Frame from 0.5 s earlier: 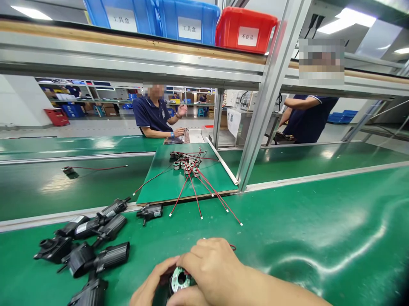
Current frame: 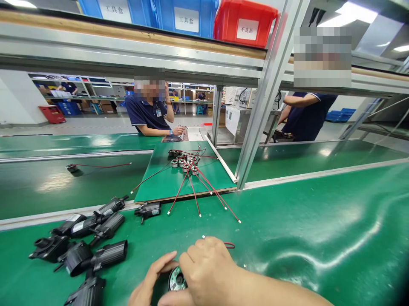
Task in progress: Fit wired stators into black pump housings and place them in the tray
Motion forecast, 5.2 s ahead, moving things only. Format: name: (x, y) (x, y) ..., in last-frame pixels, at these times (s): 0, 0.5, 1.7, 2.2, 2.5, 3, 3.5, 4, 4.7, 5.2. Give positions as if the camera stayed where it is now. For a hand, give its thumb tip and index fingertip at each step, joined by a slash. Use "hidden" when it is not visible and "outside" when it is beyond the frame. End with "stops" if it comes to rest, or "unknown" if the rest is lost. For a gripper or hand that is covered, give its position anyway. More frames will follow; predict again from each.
black pump housing: hidden (175, 282) (173, 289) (172, 283) (178, 293) (181, 293) (180, 297) (179, 295) (171, 293) (171, 293)
black pump housing: (110, 255) (110, 255) (110, 255) (110, 255) (110, 255) (152, 270) (154, 254) (138, 268) (160, 263) (160, 266)
right hand: outside/(185, 266) outside/(180, 264) (174, 301)/(178, 279) (172, 297)/(177, 272) (185, 288)/(195, 281) outside/(177, 285) outside/(180, 284) outside/(179, 276) (179, 168)/(183, 165) (177, 170)/(177, 165)

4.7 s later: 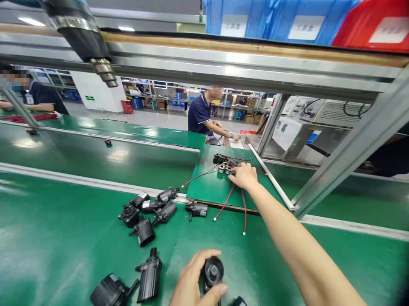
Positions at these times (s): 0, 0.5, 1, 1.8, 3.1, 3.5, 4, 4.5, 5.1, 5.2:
black pump housing: (213, 272) (211, 275) (214, 272) (225, 280) (221, 277) (233, 303) (238, 296) stops
black pump housing: (150, 277) (150, 277) (150, 277) (150, 277) (150, 277) (150, 277) (189, 264) (196, 260) (201, 258) (206, 260)
stator with red wire: (231, 173) (229, 172) (305, 207) (226, 275) (224, 267) hidden hidden hidden hidden hidden
left hand: (219, 289)/(218, 256) (220, 293)/(221, 257) (223, 284)/(218, 250) (229, 290)/(220, 248) (227, 279)/(225, 260) (214, 274)/(214, 271) (174, 275)/(196, 250) (186, 270)/(202, 246) (202, 265)/(210, 241) (202, 268)/(213, 246)
right hand: (229, 175)/(231, 171) (228, 177)/(228, 171) (310, 223)/(312, 195) (228, 297)/(226, 263) unknown

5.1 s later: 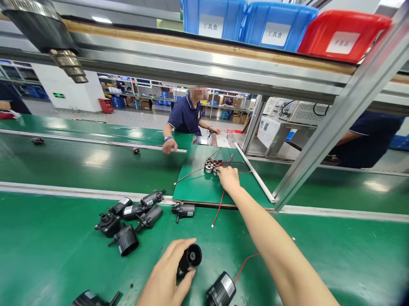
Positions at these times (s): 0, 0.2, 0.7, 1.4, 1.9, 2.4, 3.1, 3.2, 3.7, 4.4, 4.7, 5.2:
black pump housing: outside outside outside outside outside outside outside outside outside outside (197, 298) outside
black pump housing: (221, 291) (221, 291) (221, 291) (221, 291) (221, 291) (221, 291) (221, 291) (221, 291) (221, 291) (221, 291) (218, 295) outside
black pump housing: (189, 258) (194, 260) (190, 260) (191, 254) (200, 264) (202, 266) (199, 255) (193, 257) (216, 271) (237, 272) (233, 284) outside
stator with red wire: (217, 171) (219, 171) (215, 170) (224, 197) (205, 258) (204, 259) hidden hidden hidden hidden hidden hidden
left hand: (190, 266)/(198, 241) (190, 269)/(201, 246) (194, 272)/(198, 245) (198, 261)/(197, 242) (206, 270)/(205, 248) (202, 270)/(195, 252) (199, 257)/(202, 245) (201, 250)/(198, 239) outside outside/(198, 294) outside/(188, 264) unknown
right hand: (218, 176)/(219, 171) (217, 176)/(220, 171) (213, 178)/(216, 172) (227, 204)/(226, 194) (210, 270)/(208, 248) (201, 280)/(197, 251) (211, 251)/(205, 237) (225, 237)/(219, 233) (223, 274)/(209, 258) (237, 295)/(229, 255) outside/(213, 259) unknown

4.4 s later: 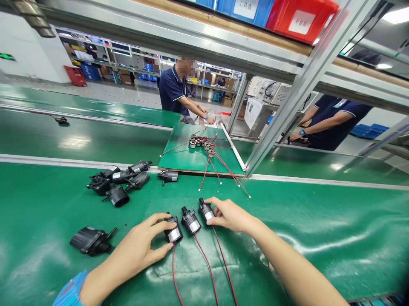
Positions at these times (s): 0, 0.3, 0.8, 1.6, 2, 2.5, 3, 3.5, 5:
black pump housing: (173, 230) (175, 226) (269, 298) outside outside outside stops
black pump housing: (190, 221) (189, 221) outside outside outside outside outside outside outside
black pump housing: (206, 212) (201, 216) (281, 300) outside outside outside outside outside outside
left hand: (171, 241)/(176, 225) (172, 235)/(169, 208) unknown
right hand: (205, 224)/(202, 203) (193, 245)/(189, 204) unknown

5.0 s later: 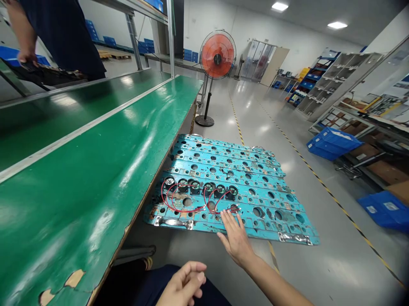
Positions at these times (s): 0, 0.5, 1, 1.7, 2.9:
right hand: (220, 231)/(220, 213) (204, 264)/(201, 261) (215, 215)/(212, 205) (214, 208)/(208, 207) (216, 234)/(214, 219)

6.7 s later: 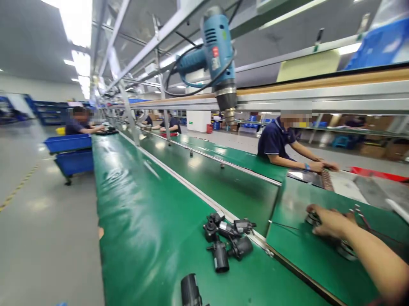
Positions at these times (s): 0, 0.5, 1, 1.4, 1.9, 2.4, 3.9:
stator with red wire: (313, 218) (371, 239) outside outside outside outside outside
right hand: (318, 226)/(307, 214) outside/(395, 238) unknown

